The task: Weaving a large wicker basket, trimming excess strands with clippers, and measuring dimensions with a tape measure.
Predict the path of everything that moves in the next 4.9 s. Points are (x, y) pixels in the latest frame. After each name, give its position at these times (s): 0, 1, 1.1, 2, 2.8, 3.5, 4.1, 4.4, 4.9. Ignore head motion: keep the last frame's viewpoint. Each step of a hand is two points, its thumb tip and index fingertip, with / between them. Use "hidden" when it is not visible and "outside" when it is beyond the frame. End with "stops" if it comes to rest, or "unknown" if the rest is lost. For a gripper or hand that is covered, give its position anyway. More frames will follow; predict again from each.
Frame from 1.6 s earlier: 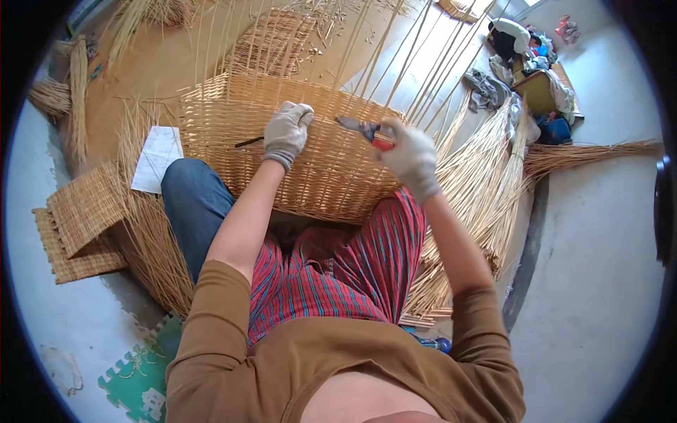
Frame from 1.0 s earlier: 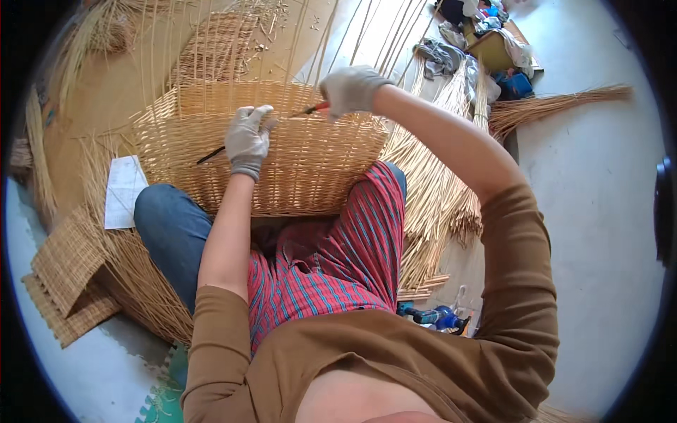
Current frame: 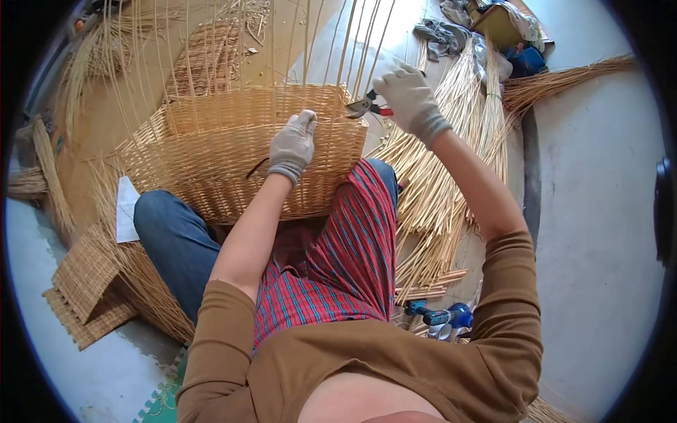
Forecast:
large wicker basket: (245, 157) (242, 158) (242, 158) (242, 158) (241, 163) (252, 159) (239, 159) (250, 156) (277, 142)
red-handled clippers: (367, 107) (411, 201) stops
blue tape measure: (270, 160) hidden hidden (245, 187) (235, 131) (250, 127) (256, 115) (273, 85) (308, 121)
left hand: (313, 122)/(311, 119) (296, 199)/(298, 192) (301, 197)/(303, 191) (208, 195)/(213, 196) (121, 148)/(121, 151) (115, 150)/(115, 155) (128, 189)/(127, 190) (168, 188)/(159, 178) (199, 169)/(182, 166)
right hand: (390, 97)/(380, 85) (404, 207)/(430, 202) (408, 200)/(433, 194) (307, 184)/(302, 163) (375, 125)/(384, 125) (372, 120)/(382, 120) (356, 145)/(360, 146) (360, 128)/(365, 130) (361, 136)/(368, 139)

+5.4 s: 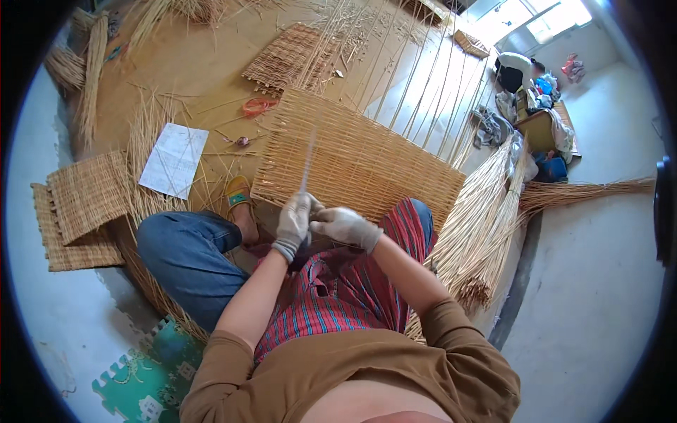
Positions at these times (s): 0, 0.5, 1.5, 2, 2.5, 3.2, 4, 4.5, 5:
blue tape measure: (304, 190) (324, 176) (327, 183) (310, 193) (331, 180) (322, 179) (332, 176) (343, 181) (344, 177)
left hand: (305, 196)/(314, 200) (320, 168)/(329, 178) (322, 178)/(328, 187) (300, 211)/(304, 216) (318, 206)/(321, 211) (305, 209)/(309, 214) (315, 215)/(321, 219) (328, 217)/(332, 221) (325, 217)/(330, 220)
right hand: (317, 219)/(318, 217) (353, 89)/(350, 98) (348, 93)/(344, 96) (347, 102)/(338, 94) (370, 92)/(361, 85) (356, 100)/(347, 88) (351, 98)/(359, 97) (368, 102)/(375, 102) (364, 100)/(370, 107)

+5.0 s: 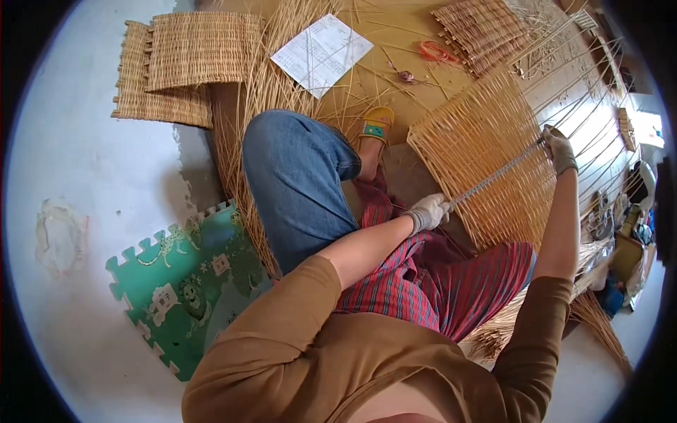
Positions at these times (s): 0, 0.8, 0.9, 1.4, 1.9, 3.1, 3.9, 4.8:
blue tape measure: (487, 181) (484, 181) (496, 187) (495, 201) (492, 200) (497, 202) (494, 206) (493, 212)
left hand: (449, 204)/(450, 210) (445, 205)/(445, 210) (456, 210)/(456, 215) (457, 222)/(456, 229) (456, 220)/(453, 230) (457, 223)/(457, 228) (451, 227)/(451, 233) (457, 236)/(454, 244)
right hand: (542, 125)/(543, 136) (538, 128)/(541, 128) (554, 138)/(557, 139) (552, 153)/(554, 155) (549, 150)/(552, 150) (552, 150)/(552, 150) (551, 163)/(553, 166) (551, 170)/(554, 161)

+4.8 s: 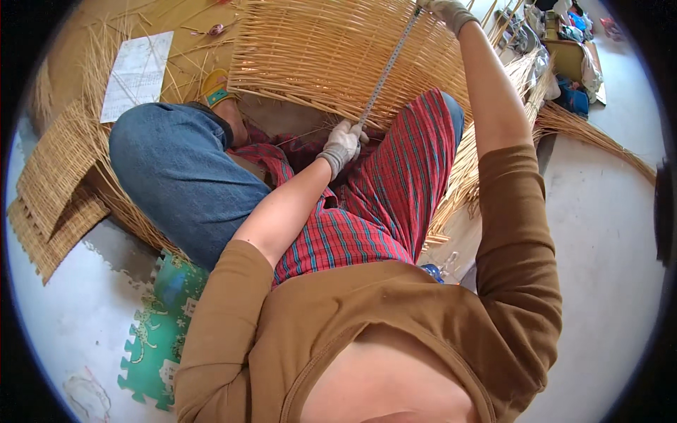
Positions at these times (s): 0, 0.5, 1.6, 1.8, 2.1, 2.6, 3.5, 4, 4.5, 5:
large wicker basket: (344, 58) (344, 58) (358, 46) (352, 44) (358, 50) (362, 52) (372, 49) (372, 49) (357, 55) (364, 49)
blue tape measure: (383, 78) (393, 78) (338, 65) (332, 62) (336, 67) (341, 64) (397, 59) (407, 76) (375, 80) (343, 96)
left hand: (360, 125)/(364, 135) (368, 125)/(371, 130) (323, 115)/(328, 117) (320, 109)/(325, 111) (326, 111)/(327, 109) (327, 109)/(327, 114) (364, 94)/(366, 94) (290, 49)/(268, 27) (252, 59)/(219, 47) (256, 51)/(227, 36)
right hand: (420, 3)/outside outside (411, 36)/(409, 33) (403, 33)/(402, 27) (401, 40)/(401, 34) (403, 41)/(404, 35) (383, 77)/(371, 80) (410, 64)/(394, 71) (376, 71)/(366, 78) (340, 101)/(336, 111)

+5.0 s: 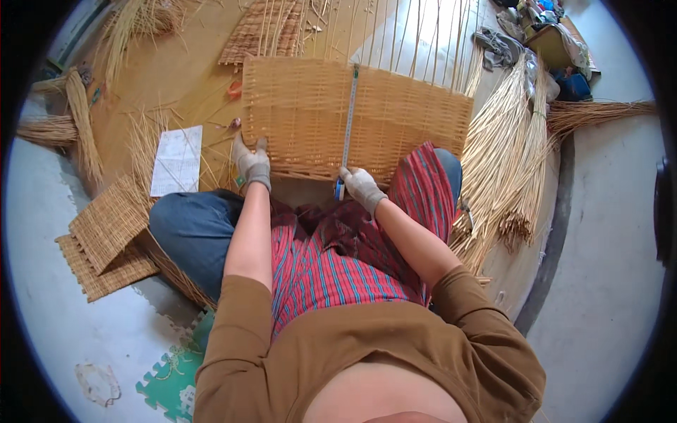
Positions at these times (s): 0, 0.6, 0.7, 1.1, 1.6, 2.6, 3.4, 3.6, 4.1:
large wicker basket: (349, 118) (344, 116) (359, 106) (352, 130) (348, 137) (313, 124) (307, 135) stops
blue tape measure: (343, 164) (342, 179) (355, 170) (318, 182) (314, 221) (400, 86) hidden hidden hidden
left hand: (263, 139)/(238, 129) (260, 128)/(234, 124) (268, 123)/(240, 113) (261, 153)/(237, 140) (263, 190)/(246, 184) (260, 153)/(237, 153) (235, 283)/(233, 279) (239, 285)/(235, 285) (217, 271)/(215, 270)
right hand: (339, 168)/(341, 179) (337, 184)/(341, 195) (341, 185)/(348, 189) (318, 188)/(313, 197) (300, 206)/(299, 217) (390, 61)/(394, 75) (387, 227)/(381, 219) (391, 243)/(383, 231) (375, 243)/(366, 237)

